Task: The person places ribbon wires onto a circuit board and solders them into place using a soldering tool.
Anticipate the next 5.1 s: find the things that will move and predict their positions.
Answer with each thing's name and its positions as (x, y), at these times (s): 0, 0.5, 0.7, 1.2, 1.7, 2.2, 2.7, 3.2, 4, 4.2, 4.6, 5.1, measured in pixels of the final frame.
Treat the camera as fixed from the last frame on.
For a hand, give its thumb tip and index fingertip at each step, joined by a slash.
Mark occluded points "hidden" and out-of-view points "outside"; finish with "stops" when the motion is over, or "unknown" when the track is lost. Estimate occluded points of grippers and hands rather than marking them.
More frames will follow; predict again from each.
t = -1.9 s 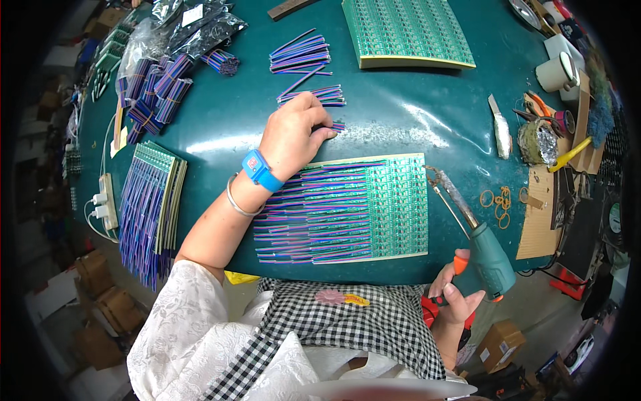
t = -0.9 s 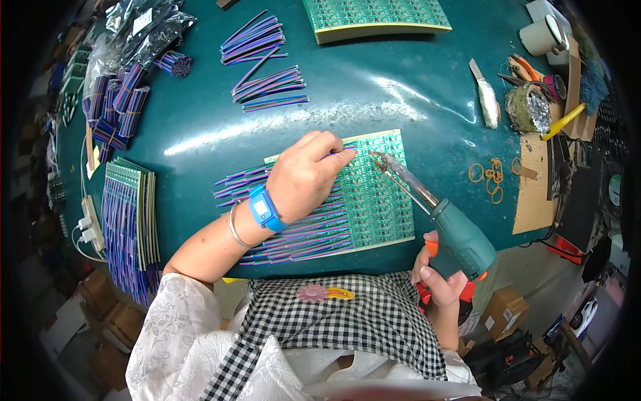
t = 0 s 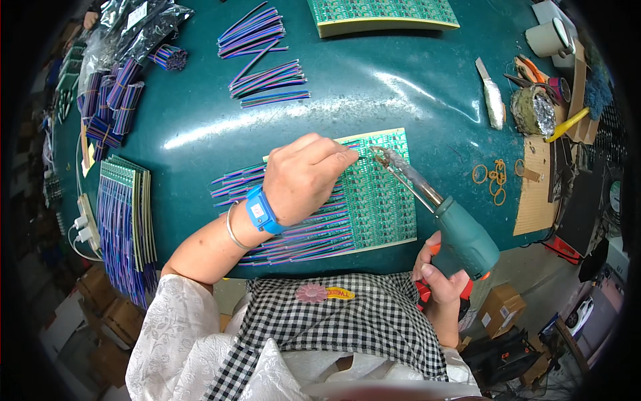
teal soldering gun: (452, 219) (452, 220) (448, 217) (442, 215) (448, 217) (444, 217) (459, 220) (445, 218) (446, 220) (444, 222) (463, 221) (469, 225)
left hand: (336, 164)/(354, 155) (338, 158)/(358, 149) (331, 159)/(356, 150) (332, 160)/(355, 152) (332, 162)/(356, 153) (332, 162)/(355, 153) (332, 163)/(355, 153) (331, 163)/(356, 153) (331, 167)/(354, 157) (332, 167)/(355, 157) (330, 168)/(351, 157) (293, 97)/(289, 91)
right hand: (422, 267)/(432, 235) (423, 266)/(434, 236) (419, 266)/(430, 236) (418, 263)/(429, 233) (421, 265)/(430, 235) (417, 265)/(427, 236) (427, 267)/(435, 231) (419, 266)/(427, 236) (420, 266)/(428, 239) (419, 267)/(428, 237) (430, 267)/(440, 225) (435, 270)/(445, 226)

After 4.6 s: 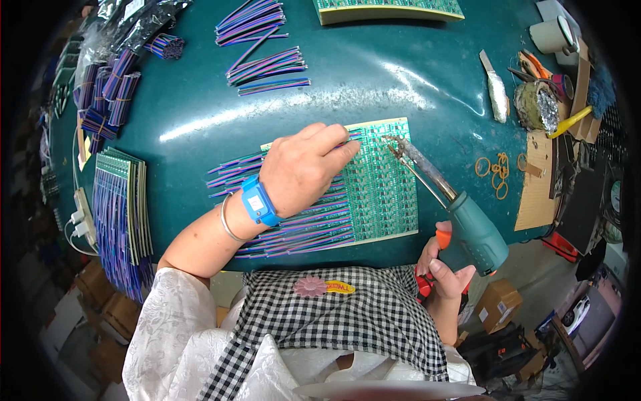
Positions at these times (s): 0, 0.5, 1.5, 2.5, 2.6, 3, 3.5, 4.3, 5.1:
teal soldering gun: (466, 216) (472, 220) (461, 222) (458, 219) (453, 218) (449, 220) (447, 221) (451, 224) (457, 223)
purple-blue ribbon wire: hidden (278, 90) (331, 149) stops
left hand: (331, 158)/(353, 147) (294, 85)/(290, 79) (339, 159)/(362, 152) (337, 162)/(360, 152) (336, 163)/(359, 153) (336, 165)/(359, 154) (334, 167)/(357, 154) stops
right hand: (432, 262)/(442, 219) (436, 265)/(447, 220) (429, 271)/(438, 227) (426, 265)/(434, 231) (424, 267)/(431, 233) (420, 266)/(431, 232) (419, 268)/(430, 239) (422, 270)/(429, 237) (427, 269)/(435, 225)

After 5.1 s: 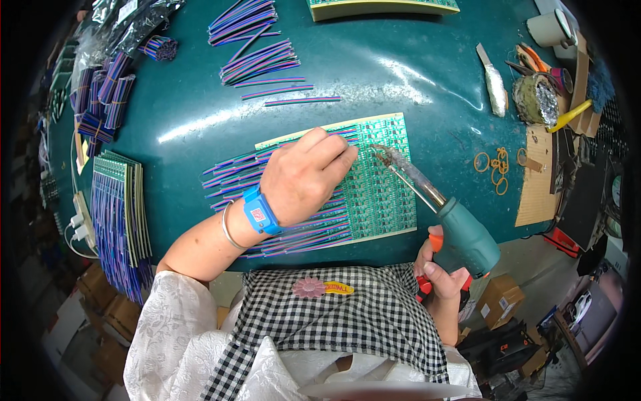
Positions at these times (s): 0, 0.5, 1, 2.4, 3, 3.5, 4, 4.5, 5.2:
teal soldering gun: (456, 219) (563, 225) (577, 211) (442, 223) (448, 221) (451, 222) (445, 224) (444, 225) (451, 226)
purple-blue ribbon wire: (327, 146) (313, 152) (319, 150) hidden hidden hidden hidden hidden hidden
purple-blue ribbon wire: (302, 100) (302, 100) (298, 101) (330, 156) stops
left hand: (331, 168)/(352, 152) (320, 157)/(330, 151) (321, 100)/(317, 95) (338, 169)/(357, 158) stops
right hand: (426, 266)/(433, 221) (527, 244)/(541, 206) (529, 238)/(552, 203) (416, 267)/(423, 242) (422, 270)/(426, 233) (423, 270)/(430, 235) (420, 268)/(429, 245) (419, 269)/(429, 243) (424, 272)/(431, 241)

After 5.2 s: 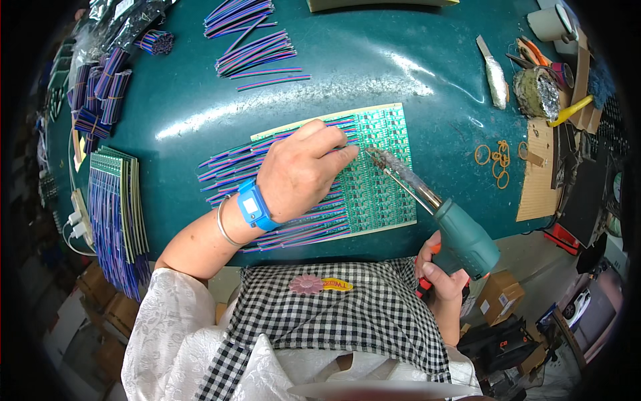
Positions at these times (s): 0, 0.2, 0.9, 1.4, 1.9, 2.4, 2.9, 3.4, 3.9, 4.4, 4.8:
teal soldering gun: (452, 220) (445, 219) (448, 212) (457, 211) (547, 217) (578, 204) (544, 233) (466, 238) (452, 227) (442, 220) (456, 222)
purple-blue ribbon wire: (327, 149) (328, 150) (326, 150) (324, 150) (317, 152) (307, 153) hidden hidden hidden hidden hidden
purple-blue ribbon wire: (273, 82) (273, 82) (273, 82) (273, 82) (273, 82) (273, 82) (265, 87) (324, 154) stops
left hand: (334, 162)/(354, 150) (333, 165)/(353, 151) (332, 165)/(352, 150) (329, 167)/(351, 152) (330, 160)/(353, 150) (260, 166)/(269, 161) (296, 84)/(287, 76) (338, 164)/(361, 151) (333, 175)/(356, 160) stops
right hand: (424, 267)/(431, 235) (420, 265)/(428, 235) (421, 261)/(430, 230) (426, 261)/(433, 221) (503, 250)/(519, 209) (543, 220)/(558, 194) (495, 270)/(524, 229) (432, 286)/(445, 240) (422, 275)/(430, 236) (415, 269)/(425, 238) (425, 270)/(432, 236)

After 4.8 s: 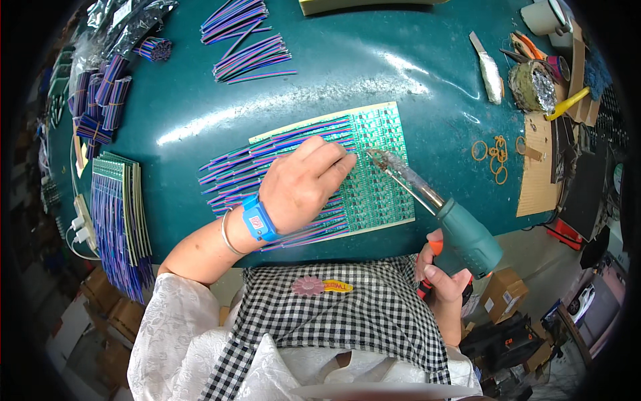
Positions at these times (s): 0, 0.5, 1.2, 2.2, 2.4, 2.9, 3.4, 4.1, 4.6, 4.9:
teal soldering gun: (455, 219) (455, 221) (444, 221) (450, 224) (465, 223) (486, 225) (480, 231) (453, 233) (444, 226) (459, 226)
purple-blue ribbon wire: (262, 76) (262, 76) (262, 76) (262, 76) (262, 76) (262, 76) (269, 89) (329, 168) stops
left hand: (331, 177)/(350, 160) (332, 178)/(350, 160) (332, 176)/(350, 160) (333, 182)/(352, 160) (333, 182)/(353, 159) (307, 161)/(313, 152) (291, 86)/(285, 81) (334, 179)/(356, 166) (337, 185)/(354, 166) (337, 186)/(354, 166)
right hand: (426, 268)/(431, 233) (425, 269)/(433, 240) (417, 270)/(425, 237) (422, 271)/(428, 239) (433, 270)/(442, 227) (450, 268)/(460, 224) (444, 272)/(455, 229) (424, 280)/(429, 239) (417, 272)/(427, 242) (428, 273)/(437, 238)

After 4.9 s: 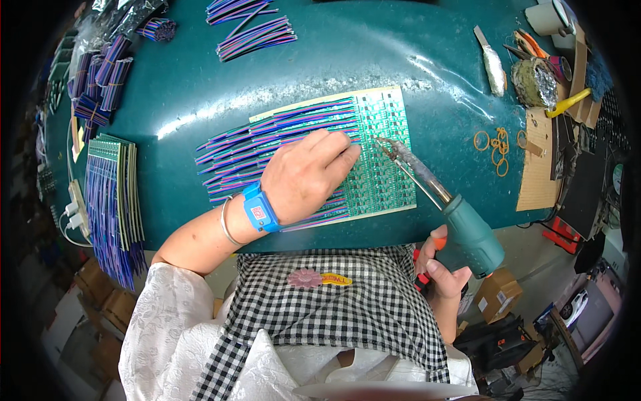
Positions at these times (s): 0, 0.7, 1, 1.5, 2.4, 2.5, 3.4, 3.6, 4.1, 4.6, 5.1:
teal soldering gun: (460, 217) (443, 219) (457, 220) (450, 221) (458, 221) (457, 220) (455, 220) (459, 220) (476, 221) stops
purple-blue ribbon wire: hidden hidden hidden hidden hidden hidden hidden hidden (260, 47) (271, 57) (284, 88)
left hand: (337, 170)/(356, 150) (337, 169)/(355, 152) (335, 169)/(355, 152) (334, 172)/(354, 153) (339, 171)/(355, 152) (340, 173)/(354, 152) (333, 173)/(354, 153) (325, 169)/(346, 153) (266, 43)/(262, 28) (281, 59)/(283, 41) (296, 93)/(292, 77)
right hand: (428, 263)/(437, 228) (415, 265)/(425, 237) (424, 267)/(433, 229) (419, 267)/(427, 236) (426, 266)/(435, 232) (426, 267)/(434, 224) (425, 267)/(433, 225) (427, 266)/(438, 222) (437, 262)/(451, 218) stops

